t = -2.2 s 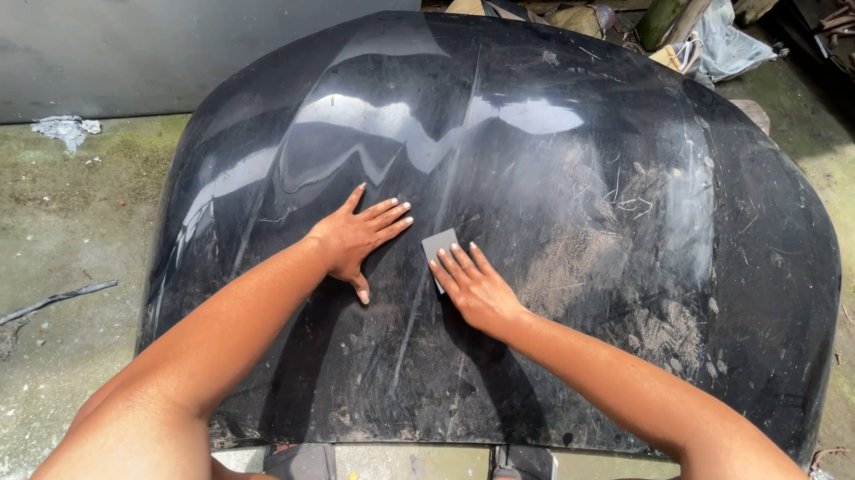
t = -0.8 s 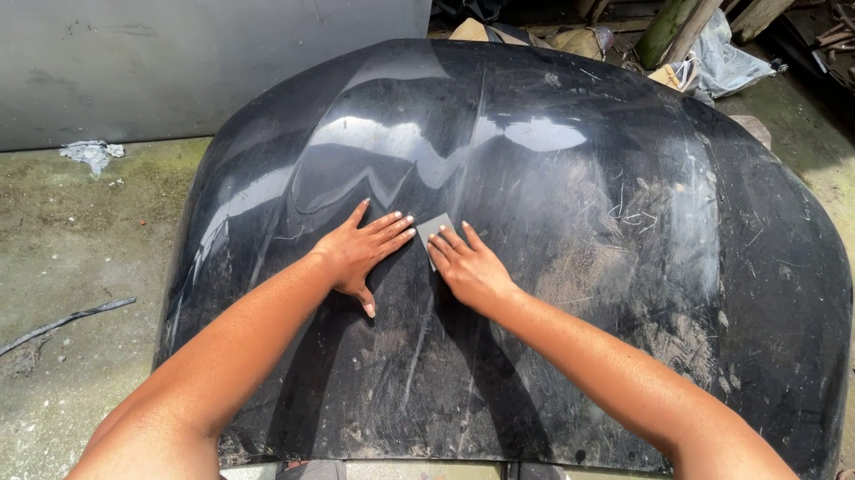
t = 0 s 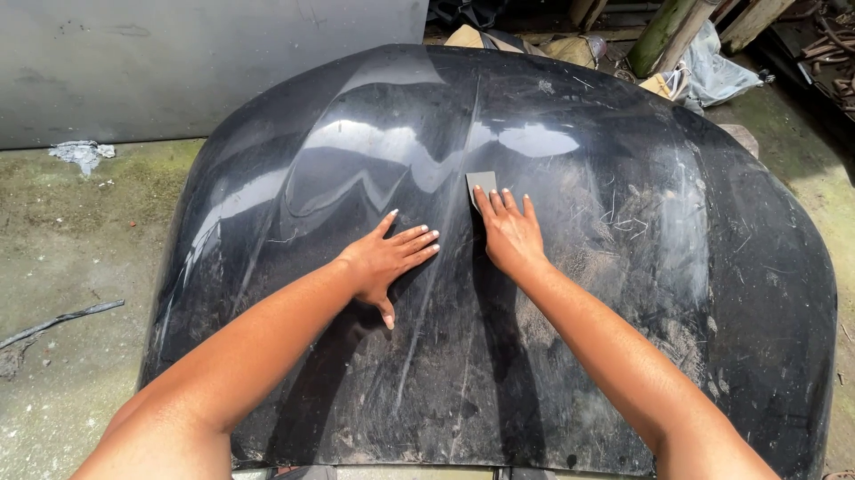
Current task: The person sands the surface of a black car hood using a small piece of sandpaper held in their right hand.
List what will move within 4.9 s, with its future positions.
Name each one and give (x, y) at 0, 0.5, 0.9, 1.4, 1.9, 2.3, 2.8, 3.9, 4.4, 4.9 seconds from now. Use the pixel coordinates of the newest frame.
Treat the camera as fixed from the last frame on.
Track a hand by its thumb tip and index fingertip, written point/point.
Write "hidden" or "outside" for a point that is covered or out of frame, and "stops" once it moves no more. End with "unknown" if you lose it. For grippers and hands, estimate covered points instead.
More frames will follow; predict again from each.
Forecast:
small gray sandpaper: (482, 192) (464, 231) (431, 286) (432, 288) (443, 284) (442, 287) (451, 270) (451, 235) (453, 231) (465, 214)
left hand: (390, 332)/(437, 248) (383, 327)/(426, 243) (380, 326)/(424, 243) (384, 323)/(425, 239) (379, 328)/(428, 250) (379, 325)/(427, 247) (381, 327)/(430, 249) (399, 322)/(441, 241) (403, 318)/(437, 236) (409, 303)/(437, 222)
right hand: (501, 228)/(479, 189) (471, 266)/(454, 238) (450, 322)/(426, 300) (458, 314)/(432, 299) (471, 314)/(443, 302) (467, 316)/(443, 303) (468, 304)/(449, 287) (462, 264)/(448, 239) (459, 255)/(440, 227) (469, 244)/(453, 211)

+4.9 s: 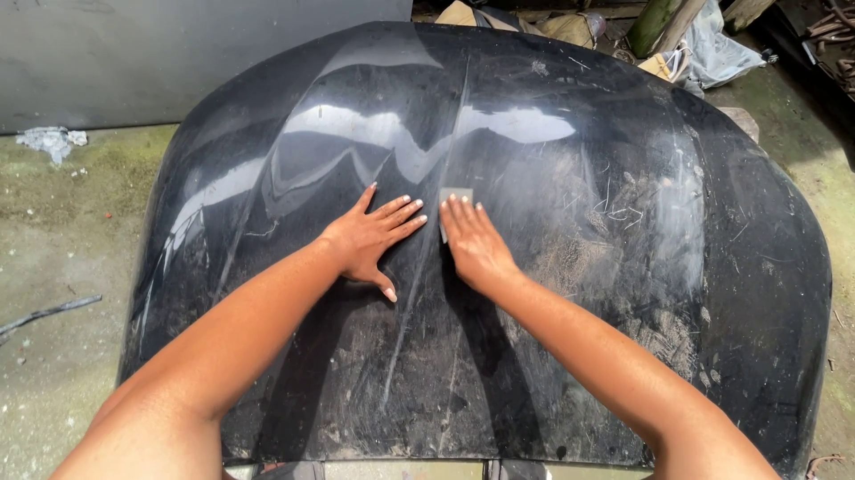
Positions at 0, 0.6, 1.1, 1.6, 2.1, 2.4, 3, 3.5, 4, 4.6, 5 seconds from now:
small gray sandpaper: (456, 209) (456, 189) (439, 169) (444, 104) (442, 74) (439, 99) (439, 197) (465, 202) (450, 214) (438, 196) (452, 203)
left hand: (396, 305)/(425, 219) (415, 295)/(429, 207) (435, 233)/(421, 179) (430, 156)/(413, 117) (438, 138)/(416, 114) (418, 167)/(409, 139) (401, 192)/(400, 188) (463, 249)/(454, 183) (450, 262)/(441, 204) (455, 242)/(427, 191) (458, 242)/(438, 195)
right hand: (459, 241)/(442, 206) (459, 228)/(443, 185) (433, 188)/(429, 151) (431, 112)/(438, 92) (430, 83)/(438, 66) (430, 118)/(431, 93) (445, 194)/(438, 186) (474, 188)/(473, 185) (463, 193)/(456, 172) (455, 186)/(455, 162) (473, 191)/(474, 162)

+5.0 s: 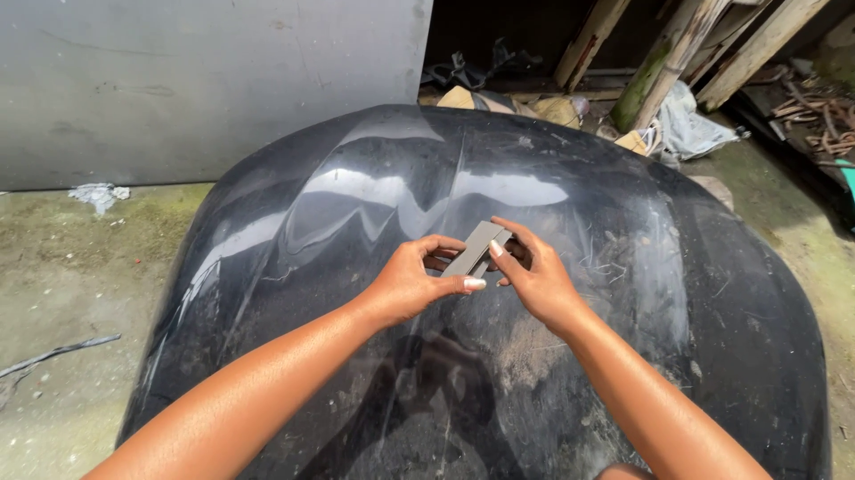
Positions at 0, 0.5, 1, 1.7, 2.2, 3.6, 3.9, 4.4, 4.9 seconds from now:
small gray sandpaper: (476, 253) (477, 260) (480, 266) (468, 274) (470, 269) (472, 258) (469, 254) (473, 265) (476, 273)
left hand: (483, 285)/(463, 247) (463, 250)/(462, 240) (458, 246)/(466, 253) (447, 245)/(455, 247) (444, 234)/(452, 248) (449, 245)/(437, 232) (447, 239)/(443, 233) (461, 261)/(459, 246) (465, 264)/(465, 254)
right hand: (494, 244)/(493, 221) (496, 264)/(503, 225) (495, 265)/(505, 243) (496, 275)/(494, 246) (503, 283)/(490, 268) (501, 265)/(499, 274) (476, 279)/(490, 245) (487, 269)/(489, 257) (492, 264)/(489, 269)

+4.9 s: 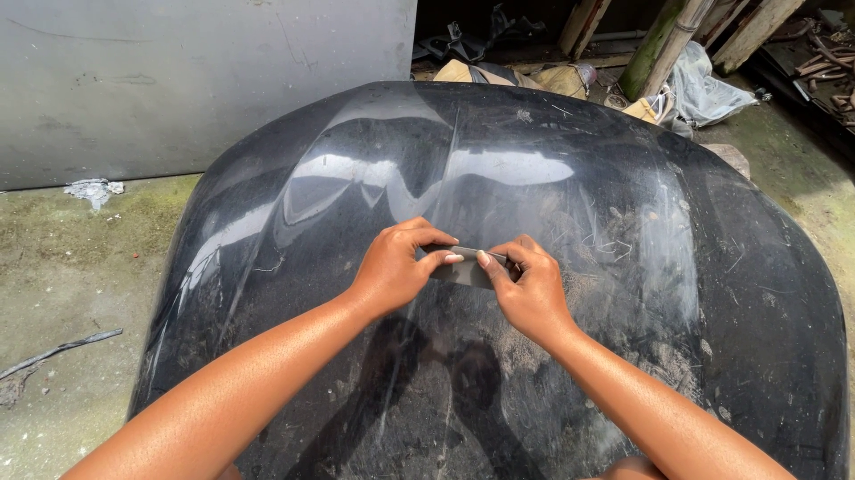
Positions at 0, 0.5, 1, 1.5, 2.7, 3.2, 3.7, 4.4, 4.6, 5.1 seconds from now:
small gray sandpaper: (466, 265) (467, 270) (471, 262) (467, 259) (447, 199) (459, 177) (484, 199) (465, 188) (465, 200) (464, 234)
left hand: (454, 256)/(454, 245) (452, 251)/(453, 252) (450, 246)/(449, 250) (438, 249)/(431, 250) (413, 321)/(424, 264) (412, 317)/(424, 263) (426, 316)/(428, 260) (416, 320)/(428, 261) (413, 319)/(429, 263) unknown
right hand: (483, 255)/(481, 260) (476, 257)/(472, 258) (471, 259)/(478, 262) (476, 254)/(469, 241) (447, 224)/(436, 198) (463, 200)/(448, 175) (489, 228)/(473, 200) (461, 215)/(454, 189) (462, 227)/(453, 201) (472, 261)/(453, 235)

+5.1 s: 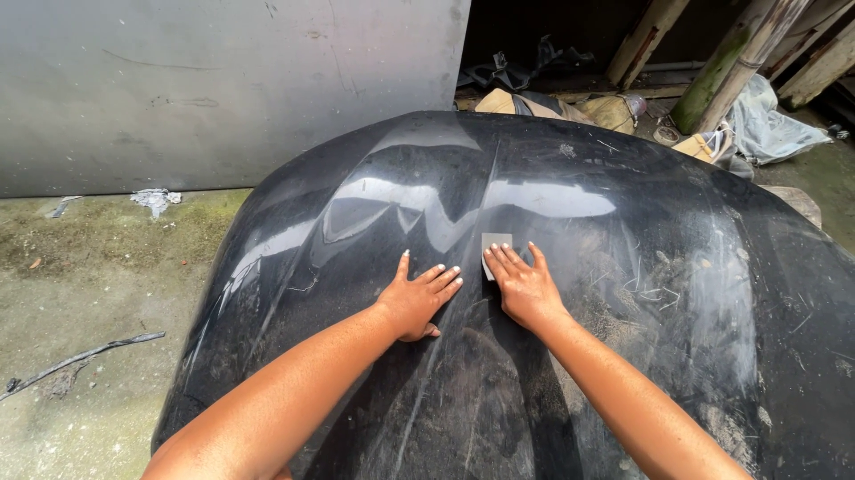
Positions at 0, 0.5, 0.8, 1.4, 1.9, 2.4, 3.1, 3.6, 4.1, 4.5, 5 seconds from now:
small gray sandpaper: (497, 252) (503, 259) (497, 269) (489, 277) (488, 276) (490, 276) (481, 282) (482, 271) (483, 248) (488, 202) (496, 157)
right hand: (504, 279)/(486, 252) (512, 288)/(494, 259) (510, 295)/(490, 268) (498, 306)/(481, 277) (494, 306)/(480, 276) (493, 305)/(481, 277) (482, 310)/(466, 282) (487, 298)/(470, 272) (481, 265)/(472, 239) (480, 219)/(475, 202) (488, 166)/(484, 154)

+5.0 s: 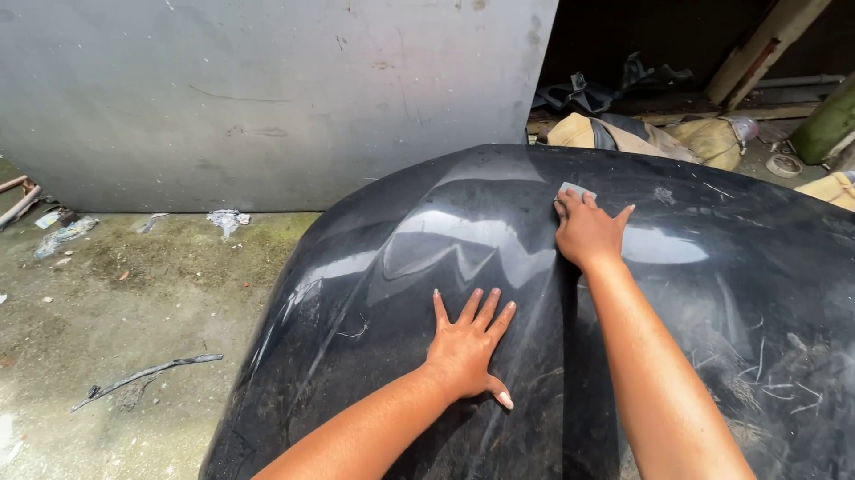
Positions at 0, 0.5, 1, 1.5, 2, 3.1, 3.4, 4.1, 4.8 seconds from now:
small gray sandpaper: (574, 199) (573, 212) (551, 302) (536, 371) (541, 354) (544, 344) (551, 329) (545, 326) (536, 360)
left hand: (514, 407)/(513, 304) (517, 415)/(513, 316) (476, 461)/(506, 391) (454, 472)/(491, 404) (456, 470)/(492, 404) (472, 473)/(506, 407) outside/(505, 413) outside/(509, 414) (476, 465)/(499, 374)
right hand: (564, 210)/(559, 194) (563, 226)/(559, 208) (549, 332)/(536, 301) (558, 403)/(532, 372) (555, 386)/(535, 351) (546, 374)/(531, 338) (553, 358)/(538, 324) (559, 365)/(536, 322) (556, 392)/(526, 360)

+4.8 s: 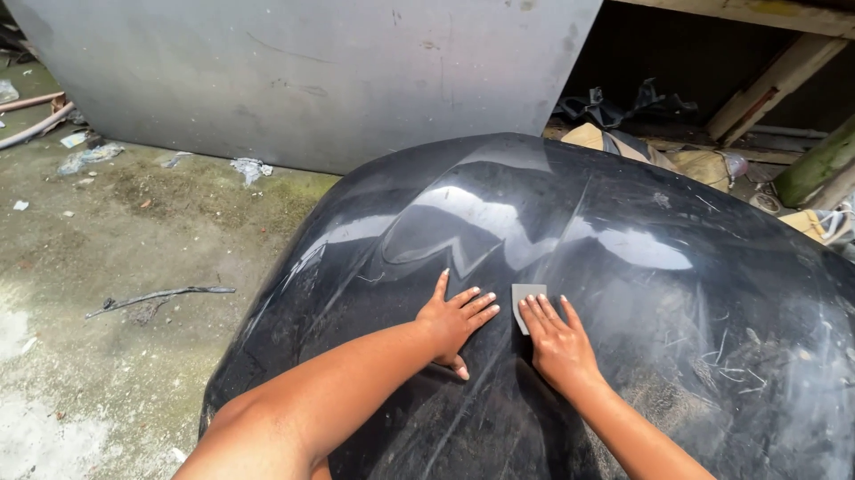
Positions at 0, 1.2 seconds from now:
small gray sandpaper: (529, 304) (542, 263)
left hand: (466, 379)/(496, 309) (440, 368)/(500, 296)
right hand: (542, 333)/(521, 302) (547, 293)/(533, 261)

